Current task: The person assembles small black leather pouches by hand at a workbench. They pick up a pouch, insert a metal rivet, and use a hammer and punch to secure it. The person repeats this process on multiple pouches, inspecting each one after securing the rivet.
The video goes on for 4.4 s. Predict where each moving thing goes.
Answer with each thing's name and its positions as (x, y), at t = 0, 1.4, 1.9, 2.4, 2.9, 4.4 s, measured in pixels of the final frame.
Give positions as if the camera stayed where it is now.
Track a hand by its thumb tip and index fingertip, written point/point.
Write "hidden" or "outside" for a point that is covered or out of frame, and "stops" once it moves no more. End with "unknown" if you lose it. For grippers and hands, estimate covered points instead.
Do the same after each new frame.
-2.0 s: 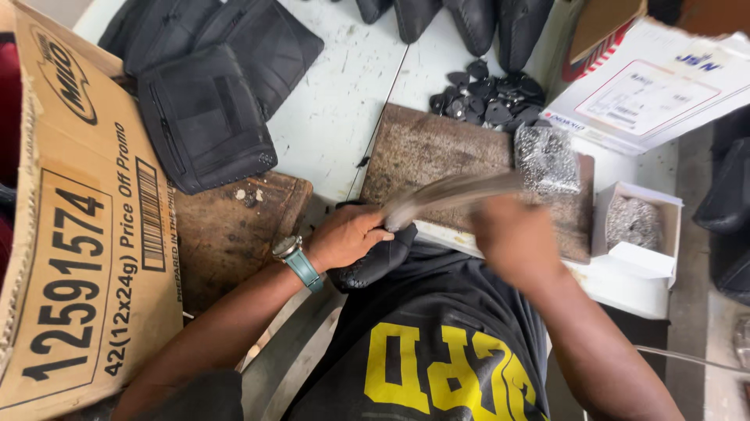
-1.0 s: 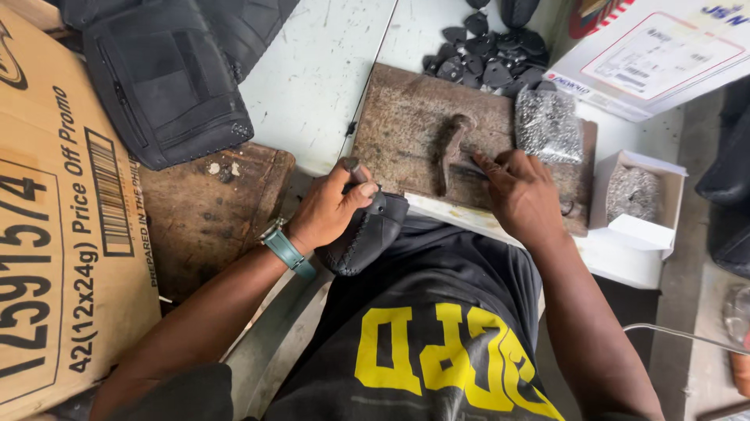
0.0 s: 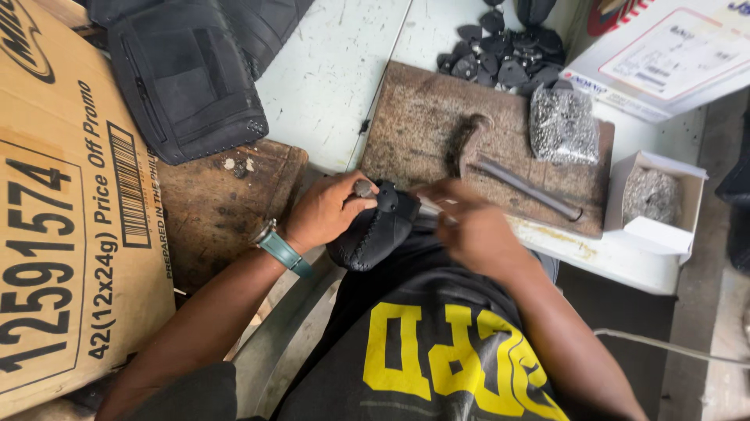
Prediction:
metal claw hammer: (502, 173) (520, 143) (507, 168) (517, 183) stops
black leather pouch: (375, 230) (381, 215) (373, 229) (369, 230) (450, 226) (534, 122)
metal rivet punch: (363, 189) (371, 175) (361, 178) (359, 164) (370, 94) (397, 93)
left hand: (373, 201)/(369, 188) (379, 184)/(371, 175) (372, 188)/(360, 184) (372, 160)/(360, 161) (382, 99)/(360, 102) (462, 133)/(477, 73)
right hand: (448, 217)/(428, 188) (518, 173)/(523, 140) (510, 195)/(513, 162) (367, 270)/(333, 241) (500, 250)/(528, 207) (591, 160)/(593, 114)

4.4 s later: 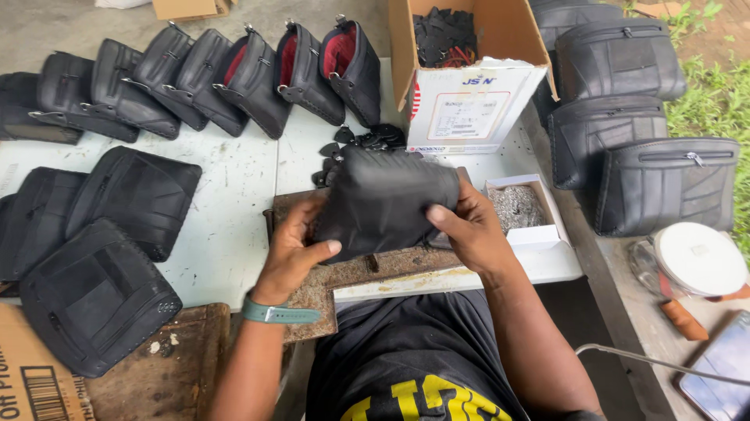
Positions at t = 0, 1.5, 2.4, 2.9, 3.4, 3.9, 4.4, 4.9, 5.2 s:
left hand: (336, 236)/(328, 189) (384, 195)/(359, 167) (387, 194)/(364, 167) (395, 206)/(374, 169) (388, 204)/(362, 168) (378, 204)/(352, 168) (376, 208)/(349, 171) (381, 219)/(360, 186) (380, 224)/(359, 191)
right hand: (434, 216)/(423, 181) (521, 206)/(513, 200) (436, 202)/(433, 197) (412, 201)/(433, 181) (457, 208)/(458, 185) (513, 207)/(513, 211) (511, 200)/(503, 197) (400, 203)/(416, 189) (397, 203)/(419, 196)

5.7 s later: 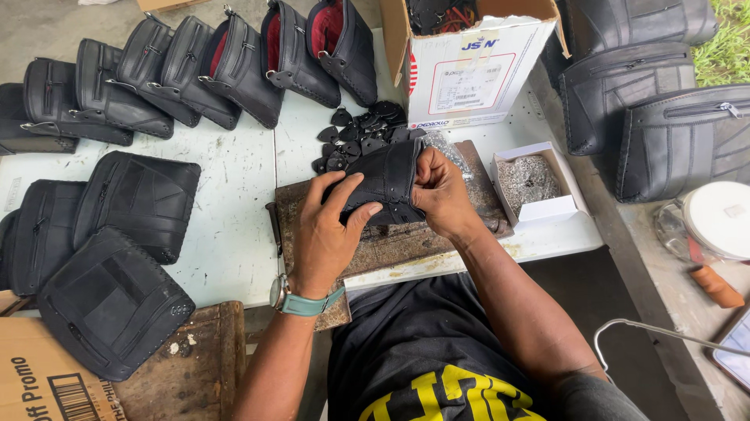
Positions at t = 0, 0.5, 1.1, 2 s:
black leather pouch: (377, 185) (375, 181) (372, 258) (332, 195)
left hand: (379, 209)/(358, 175) (373, 205)/(352, 172) (352, 217)/(348, 229) (304, 207)/(308, 190)
right hand: (398, 186)/(423, 174) (395, 188)/(414, 167) (390, 163)/(389, 147) (375, 135)/(378, 124)

